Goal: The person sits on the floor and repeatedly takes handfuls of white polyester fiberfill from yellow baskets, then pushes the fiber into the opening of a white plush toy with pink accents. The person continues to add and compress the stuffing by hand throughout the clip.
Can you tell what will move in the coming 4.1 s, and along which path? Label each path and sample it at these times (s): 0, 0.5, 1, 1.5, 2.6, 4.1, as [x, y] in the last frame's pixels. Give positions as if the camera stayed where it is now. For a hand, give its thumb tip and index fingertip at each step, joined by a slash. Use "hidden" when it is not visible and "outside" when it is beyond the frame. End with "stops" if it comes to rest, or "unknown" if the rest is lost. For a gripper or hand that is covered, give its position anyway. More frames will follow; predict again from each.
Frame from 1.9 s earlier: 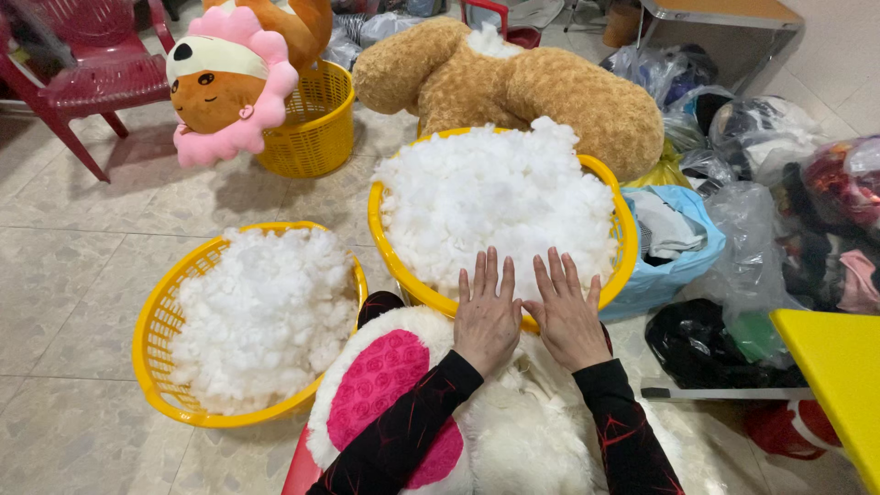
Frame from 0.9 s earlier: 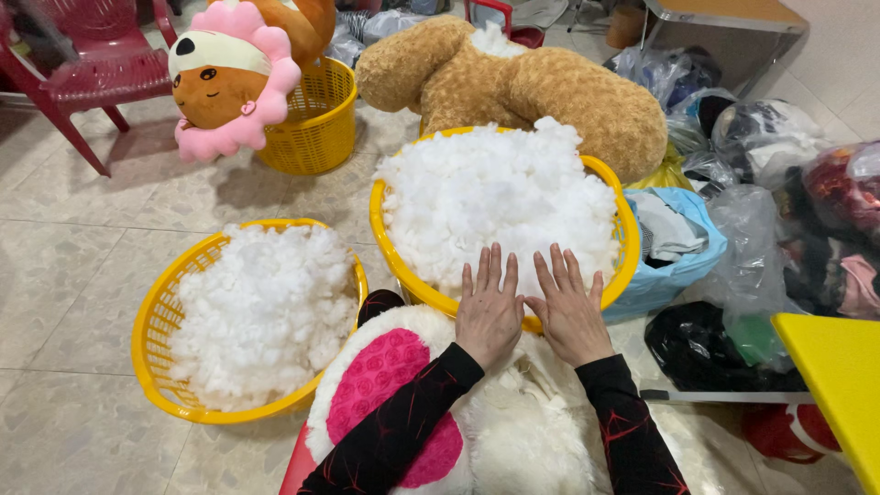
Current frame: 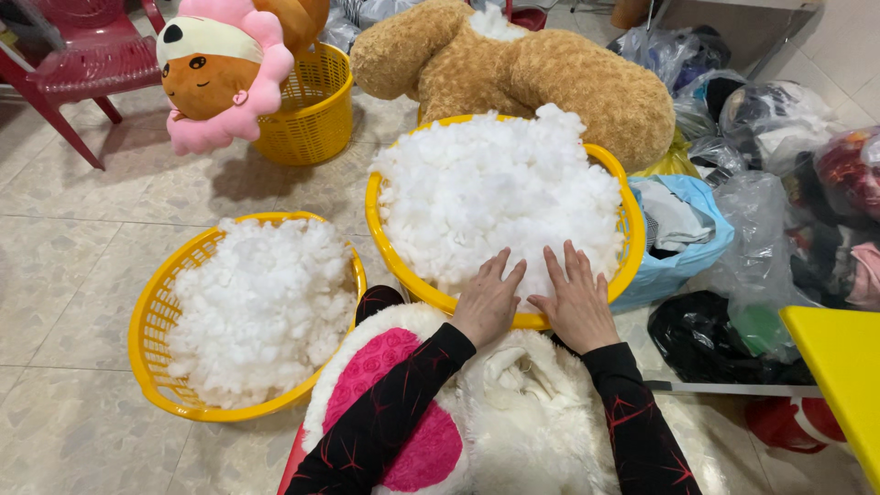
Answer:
tuft of white fiberfill: hidden [528, 286] [541, 268] [563, 324] [516, 375] [516, 375]
left hand: [517, 301]/[523, 260] [513, 301]/[516, 261] [521, 265]/[524, 258] [556, 333]/[561, 309] [489, 358]/[484, 348] [483, 279]/[488, 280]
right hand: [530, 299]/[548, 248] [540, 285]/[535, 271] [563, 267]/[556, 257] [578, 328]/[573, 318] [561, 350]/[571, 346] [547, 247]/[546, 239]

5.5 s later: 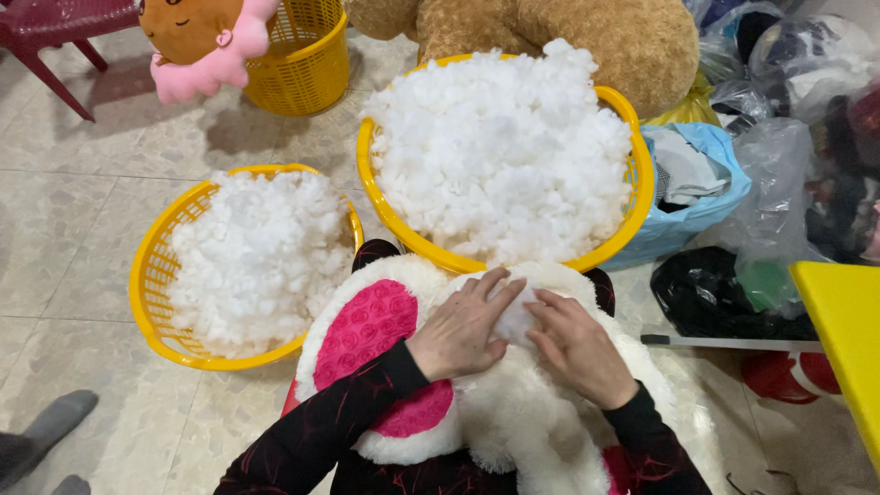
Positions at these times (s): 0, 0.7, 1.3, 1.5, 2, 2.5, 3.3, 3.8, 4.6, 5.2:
tuft of white fiberfill: hidden hidden hidden hidden [534, 236] [560, 210] [525, 330] hidden hidden hidden
tuft of white fiberfill: hidden hidden hidden hidden hidden hidden hidden [534, 243] [547, 273] [525, 324]
left hand: [498, 339]/[514, 284] [479, 324]/[489, 312] [495, 319]/[491, 319] [486, 303]/[489, 301] [506, 245]/[505, 227] [542, 208]/[540, 203] [505, 360]/[485, 349] [513, 258]/[511, 242] [509, 254]/[517, 246] [509, 355]/[500, 326]
right hand: [533, 335]/[530, 301] [547, 338]/[552, 315] [534, 331]/[536, 315] [553, 314]/[550, 286] [560, 227]/[560, 215] [576, 210]/[572, 199] [533, 357]/[532, 324] [550, 260]/[557, 226] [577, 289]/[571, 281] [541, 354]/[534, 323]

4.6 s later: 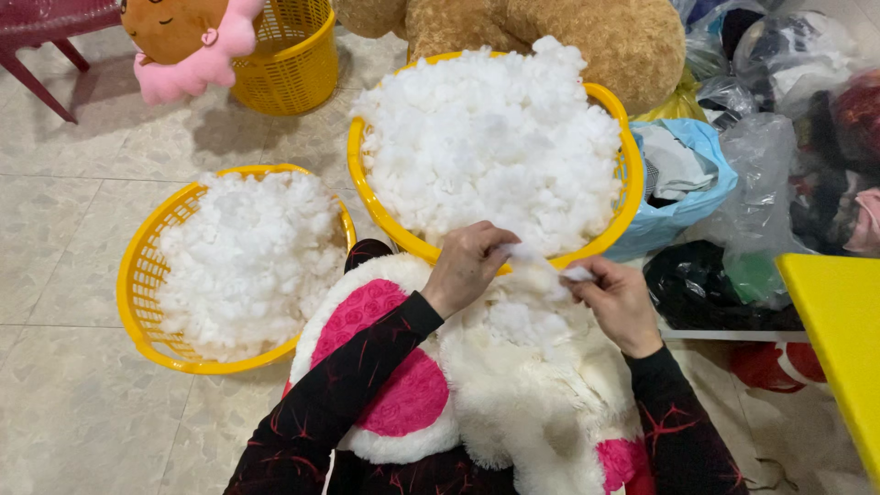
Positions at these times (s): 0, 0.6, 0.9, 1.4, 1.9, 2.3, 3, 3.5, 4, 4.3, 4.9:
tuft of white fiberfill: [542, 268] [520, 320] hidden hidden hidden hidden hidden hidden hidden hidden hidden
tuft of white fiberfill: hidden hidden hidden [503, 229] [533, 204] [538, 288] [530, 322] [514, 307] hidden hidden hidden
left hand: [504, 250]/[512, 242] [504, 351]/[495, 322] [496, 329]/[490, 331] [490, 245]/[481, 206] [508, 201]/[508, 197] [516, 287]/[518, 285] [493, 334]/[485, 328] [496, 407]/[504, 407] [484, 306]/[466, 296] [466, 297]/[462, 297] [469, 290]/[462, 290]
right hand: [571, 284]/[565, 276] [536, 348]/[529, 318] [555, 288]/[548, 274] [527, 218]/[524, 210] [551, 203]/[548, 190] [562, 290]/[553, 275] [560, 346]/[563, 335] [541, 324]/[540, 313] [548, 316]/[559, 314] [565, 292]/[571, 286] [535, 350]/[524, 326]

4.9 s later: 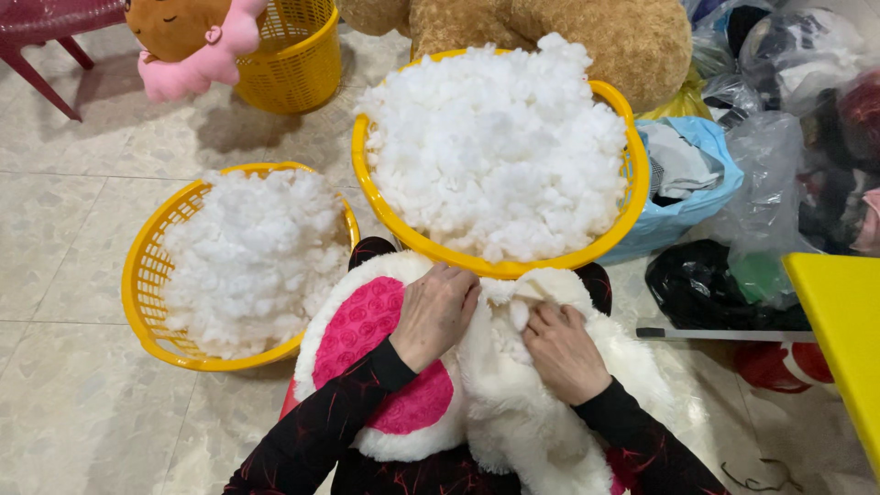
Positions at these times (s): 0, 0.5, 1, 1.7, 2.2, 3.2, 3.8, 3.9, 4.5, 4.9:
tuft of white fiberfill: hidden [513, 239] [533, 219] [548, 279] [533, 322] hidden hidden hidden hidden hidden
tuft of white fiberfill: hidden hidden hidden hidden hidden [505, 239] [537, 293] [541, 311] [513, 320] [516, 327]
left hand: [476, 289]/[470, 289] [492, 255]/[483, 240] [523, 247]/[512, 185] [528, 265]/[533, 256] [491, 317]/[508, 293] [484, 242]/[488, 221] [530, 292]/[538, 276] [517, 301]/[522, 291] [504, 328]/[516, 297] [486, 341]/[495, 340]
right hand: [542, 349]/[531, 325] [522, 253]/[532, 220] [551, 205]/[549, 199] [568, 272]/[562, 264] [558, 322]/[557, 303] [528, 233]/[527, 227] [561, 295]/[557, 283] [565, 304]/[561, 297] [519, 333]/[524, 327] [527, 337]/[531, 327]

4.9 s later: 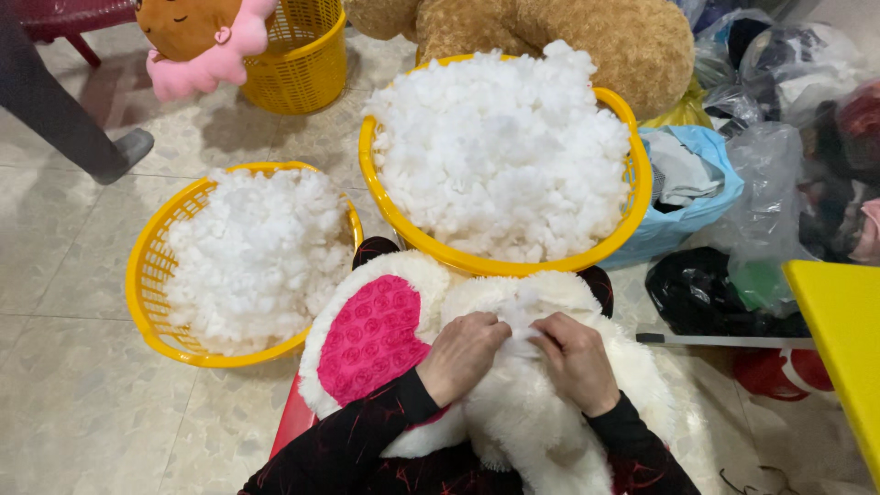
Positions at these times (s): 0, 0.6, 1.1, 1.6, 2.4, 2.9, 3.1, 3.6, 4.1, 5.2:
tuft of white fiberfill: hidden hidden hidden hidden [524, 185] [531, 169] [540, 225] [538, 316] [542, 324] [541, 323]
left hand: [491, 339]/[499, 338] [472, 343]/[503, 300] [506, 331]/[510, 331] [476, 326]/[486, 314] [476, 256]/[481, 239] [491, 223]/[474, 180] [537, 260]/[497, 173] [506, 311]/[523, 295] [511, 338]/[530, 292] [486, 314]/[508, 298]
right hand: [532, 335]/[535, 326] [544, 341]/[553, 281] [532, 347]/[529, 334] [557, 340]/[553, 303] [507, 200]/[521, 180] [561, 173]/[563, 170] [564, 236]/[568, 228] [579, 318]/[573, 315] [548, 343]/[553, 305] [577, 326]/[572, 314]

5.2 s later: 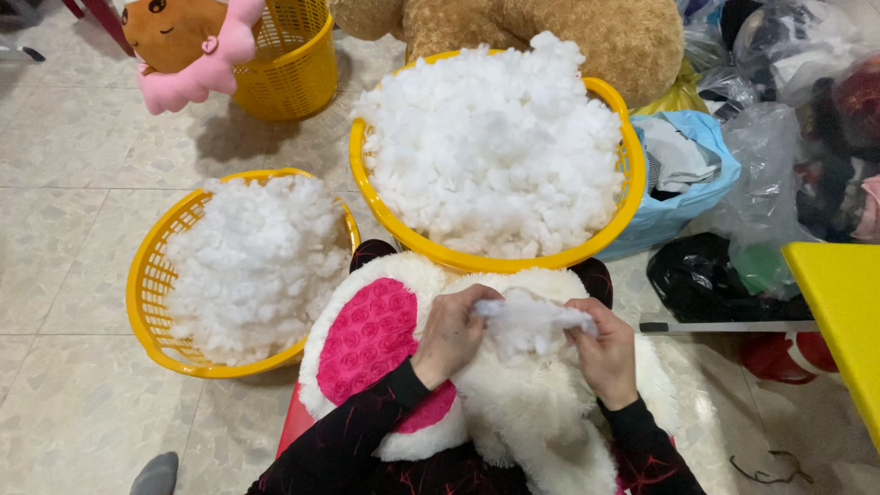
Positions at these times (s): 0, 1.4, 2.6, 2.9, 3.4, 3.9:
left hand: [476, 313]/[497, 296] [513, 384]/[511, 333] [527, 373]/[544, 331] [529, 365]/[548, 342] [477, 305]/[463, 315] [484, 338]/[476, 307]
right hand: [569, 322]/[563, 309] [531, 339]/[525, 319] [601, 298]/[596, 296] [611, 302]/[608, 303] [624, 308]/[628, 310] [630, 305]/[638, 305]

